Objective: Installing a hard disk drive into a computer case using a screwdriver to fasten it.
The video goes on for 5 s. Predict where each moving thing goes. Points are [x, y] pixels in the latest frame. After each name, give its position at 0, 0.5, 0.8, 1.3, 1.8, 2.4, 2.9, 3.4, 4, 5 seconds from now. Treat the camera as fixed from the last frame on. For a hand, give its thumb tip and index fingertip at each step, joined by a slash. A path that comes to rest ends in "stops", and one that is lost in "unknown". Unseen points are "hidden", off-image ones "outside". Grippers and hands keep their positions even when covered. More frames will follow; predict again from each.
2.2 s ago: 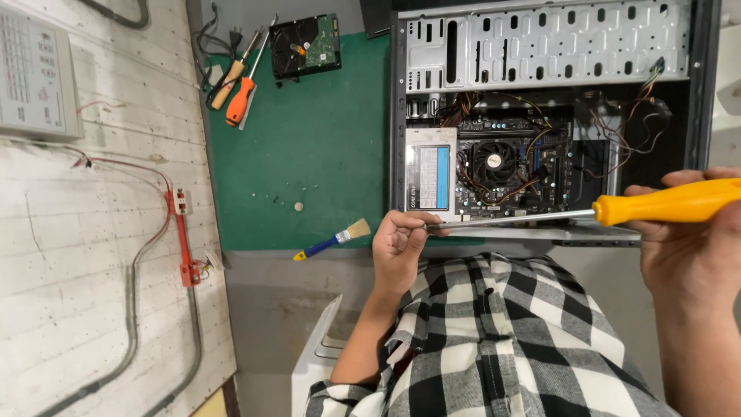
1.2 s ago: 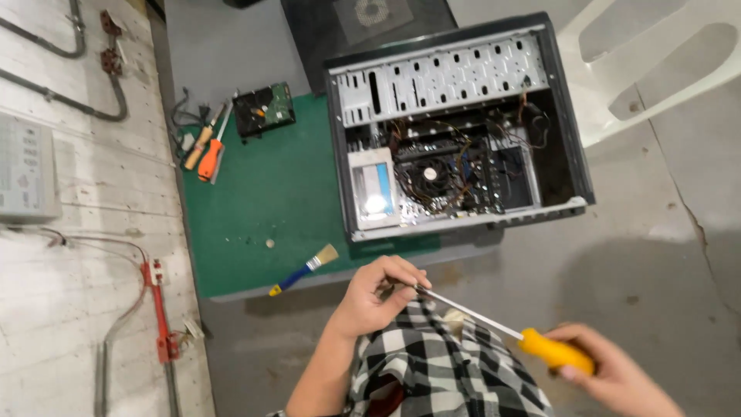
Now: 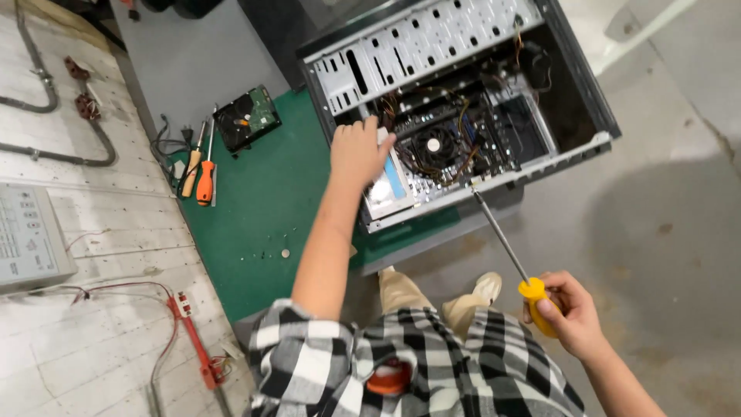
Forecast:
yellow-handled screwdriver: [529, 286] [515, 324] [505, 333] [502, 336] [505, 334] [506, 332] [513, 335] [505, 332] [483, 303] [474, 292]
silver power supply with blue label: [388, 183] [390, 182] [396, 191] [400, 204] [399, 195] [403, 196] [393, 198] stops
small screw: [472, 188] [464, 239] [446, 251] [438, 257] [442, 257] [438, 258] [448, 259] [444, 258] [432, 242] [432, 226]
left hand: [395, 134]/[373, 123] [404, 146]/[382, 139] [400, 147]/[378, 152] [422, 182]/[409, 181] [431, 202]/[414, 190] [412, 190]/[396, 169] [396, 174]/[376, 171] [388, 153]/[375, 157] [385, 151]/[385, 159] [385, 150]/[389, 160]
right hand: [542, 302]/[537, 293] [523, 341]/[522, 331] [510, 348]/[513, 340] [508, 347]/[509, 334] [511, 345]/[512, 335] [513, 344]/[516, 332] [517, 348]/[521, 336] [512, 344]/[514, 333] [487, 314]/[490, 309] [474, 301]/[481, 300]

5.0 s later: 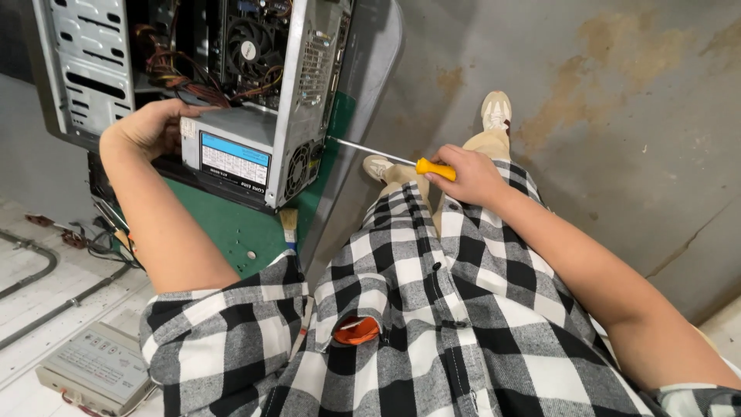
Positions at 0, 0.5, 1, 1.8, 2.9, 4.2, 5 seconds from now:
left hand: [195, 109]/[223, 110] [196, 111]/[220, 110] [196, 115]/[212, 119] [196, 109]/[225, 109] [202, 116]/[216, 110] [205, 114]/[222, 110] [210, 122]/[219, 123]
right hand: [426, 175]/[436, 167] [426, 174]/[435, 165] [426, 173]/[439, 163] [438, 184]/[440, 159] [450, 169]/[447, 164] [446, 195]/[458, 159] [439, 186]/[451, 171]

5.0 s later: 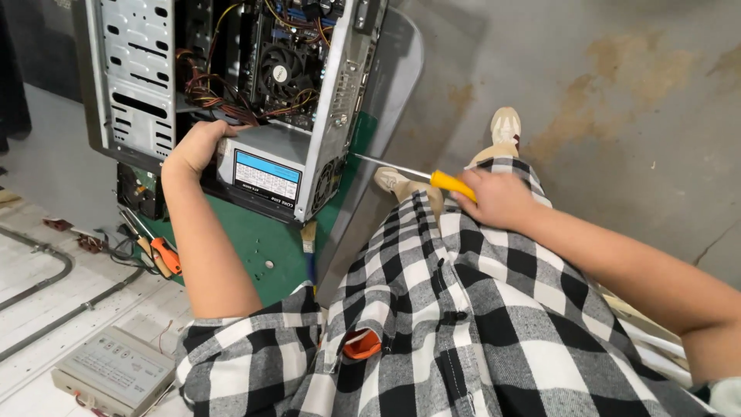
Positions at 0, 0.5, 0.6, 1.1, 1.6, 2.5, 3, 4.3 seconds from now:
right hand: [453, 196]/[464, 183] [469, 184]/[470, 163] [466, 177]/[460, 183] [476, 176]/[465, 176] [463, 218]/[474, 186] [486, 168]/[475, 166] [484, 194]/[495, 163] [473, 183]/[476, 182]

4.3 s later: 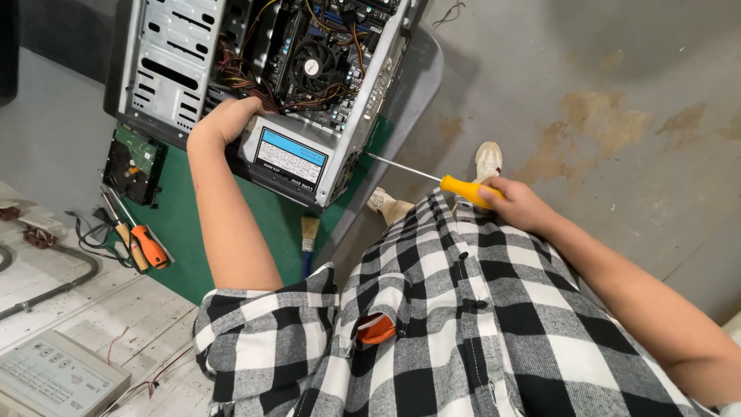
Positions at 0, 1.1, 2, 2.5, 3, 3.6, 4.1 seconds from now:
yellow-handled screwdriver: [446, 183] [449, 186] [418, 209] [424, 212] [445, 208] [389, 228] [390, 236]
left hand: [270, 118]/[261, 123] [262, 99]/[264, 113] [248, 243]/[245, 244] [247, 247]/[242, 236] [248, 248]/[250, 245] [207, 248]/[207, 246] [221, 251]/[221, 249]
right hand: [479, 191]/[479, 193] [464, 206]/[471, 193] [427, 224]/[431, 202] [433, 227]/[439, 208] [453, 224]/[461, 209] [401, 248]/[409, 233] [401, 254]/[408, 244]

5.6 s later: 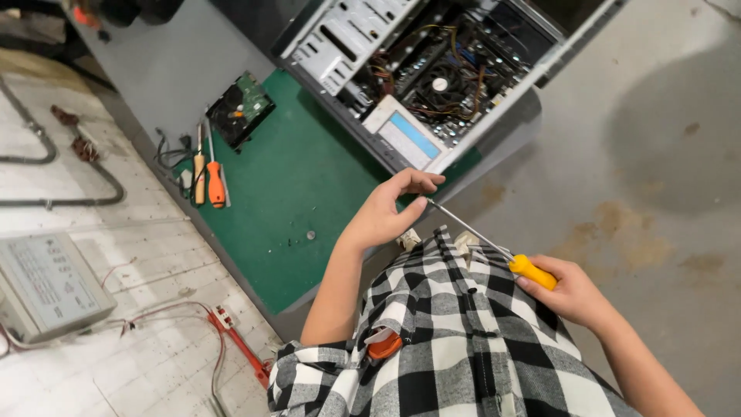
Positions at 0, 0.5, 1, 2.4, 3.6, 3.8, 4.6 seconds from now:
yellow-handled screwdriver: [516, 263] [500, 257] [487, 251] [484, 250] stops
left hand: [425, 200]/[432, 190] [401, 117]/[377, 93] [386, 114]/[372, 110] stops
right hand: [520, 281]/[518, 269] [507, 272]/[507, 260] [491, 265]/[493, 254] [490, 268]/[492, 255] [500, 271]/[503, 263] [495, 276]/[506, 254] [511, 265]/[499, 253]

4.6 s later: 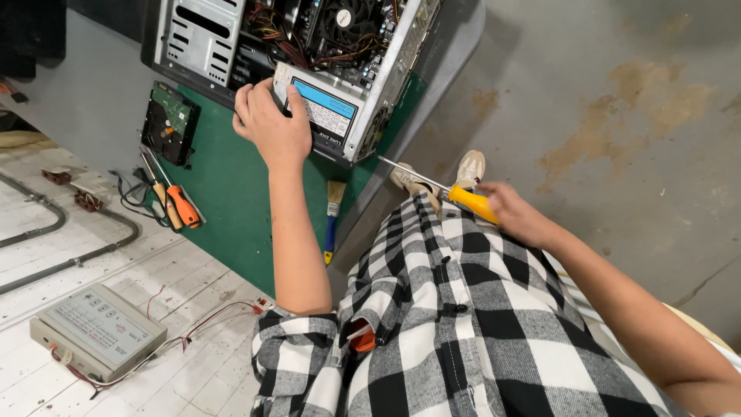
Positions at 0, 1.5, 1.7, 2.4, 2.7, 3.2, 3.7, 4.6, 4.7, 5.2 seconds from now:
left hand: [290, 90]/[274, 85] [291, 82]/[277, 81] [293, 76]/[277, 84] [296, 65]/[272, 92] [296, 64]/[274, 92] [297, 64]/[274, 92] [295, 65]/[273, 92] [297, 73]/[269, 88] [291, 90]/[270, 94] [277, 110]/[265, 79]
right hand: [488, 200]/[477, 188] [473, 216]/[487, 193] [476, 210]/[476, 195] [476, 188]/[469, 212] [480, 212]/[487, 192] [471, 221]/[486, 207] [482, 212]/[484, 200] [488, 210]/[495, 195] [490, 201]/[485, 198] [476, 208]/[478, 207]

